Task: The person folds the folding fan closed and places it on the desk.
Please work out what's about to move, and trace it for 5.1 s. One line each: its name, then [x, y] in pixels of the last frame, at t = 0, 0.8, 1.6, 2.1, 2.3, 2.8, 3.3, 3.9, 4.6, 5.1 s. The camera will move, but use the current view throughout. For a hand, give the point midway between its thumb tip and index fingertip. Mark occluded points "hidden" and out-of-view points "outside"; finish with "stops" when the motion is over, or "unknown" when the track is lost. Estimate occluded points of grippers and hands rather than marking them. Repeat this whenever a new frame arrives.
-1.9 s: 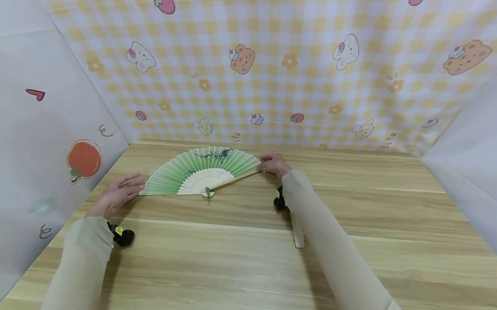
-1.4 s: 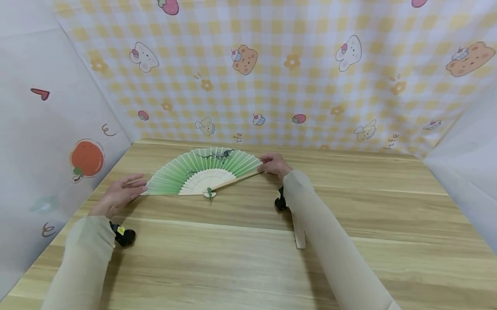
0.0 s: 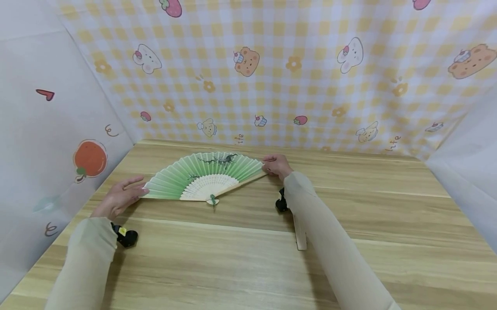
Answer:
green folding fan with tassel: [207, 175] [204, 176] [202, 177] [203, 178] [202, 177] [202, 177] [206, 176] [207, 171] [205, 167] [210, 161]
left hand: [140, 183] [141, 187] [141, 191] [139, 190] [138, 190] [137, 193] [136, 190] [134, 186] [127, 180] [131, 174]
right hand: [259, 164] [259, 165] [258, 166] [257, 169] [257, 167] [257, 168] [264, 169] [269, 169] [271, 168] [280, 167]

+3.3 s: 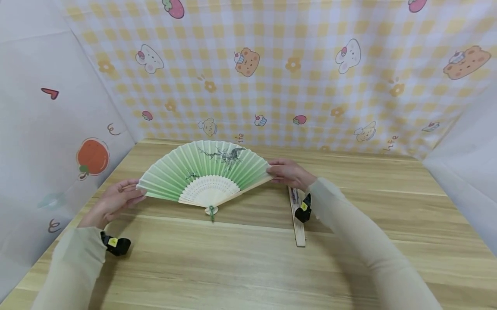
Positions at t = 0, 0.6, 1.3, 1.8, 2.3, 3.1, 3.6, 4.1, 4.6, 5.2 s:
green folding fan with tassel: [207, 174] [208, 169] [206, 165] [212, 159] [215, 153] [224, 159] [232, 166] [237, 166] [238, 170] [241, 175]
left hand: [139, 188] [136, 183] [130, 177] [134, 171] [134, 168] [146, 170] [155, 173] [161, 171] [168, 170] [175, 169]
right hand: [264, 168] [269, 167] [271, 167] [280, 165] [284, 169] [293, 167] [298, 165] [301, 162] [299, 160] [299, 158]

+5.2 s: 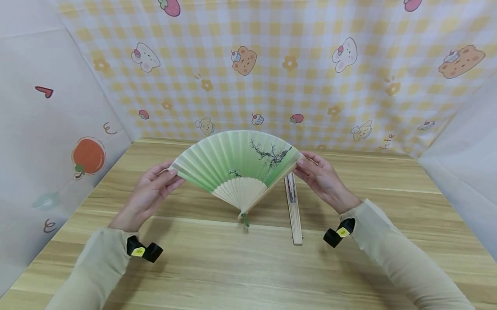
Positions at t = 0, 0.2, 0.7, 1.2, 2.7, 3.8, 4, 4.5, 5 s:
green folding fan with tassel: [239, 174] [241, 175] [244, 177] [246, 180] [250, 190] [251, 195] stops
left hand: [172, 168] [175, 168] [180, 167] [186, 169] [204, 166] [216, 160] [218, 159] [223, 159] [228, 160]
right hand: [297, 157] [296, 157] [298, 156] [295, 157] [287, 156] [280, 158] [279, 158] [275, 158] [273, 159]

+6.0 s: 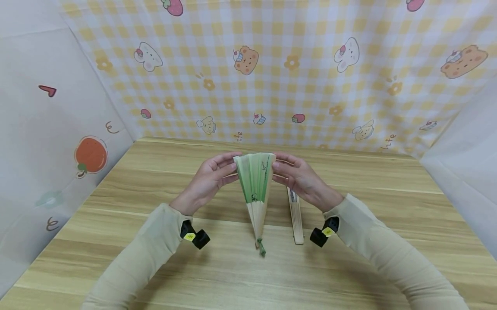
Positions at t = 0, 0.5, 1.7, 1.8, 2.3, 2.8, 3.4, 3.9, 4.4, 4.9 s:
green folding fan with tassel: [256, 198] [257, 199] [255, 199] [255, 199] [254, 201] [254, 203] [255, 206] [254, 208] [255, 203] [251, 201]
left hand: [236, 160] [241, 159] [246, 160] [247, 161] stops
right hand: [270, 159] [269, 161] [267, 163] [266, 163] [264, 163] [264, 164] [264, 165] [261, 165] [257, 162] [252, 164]

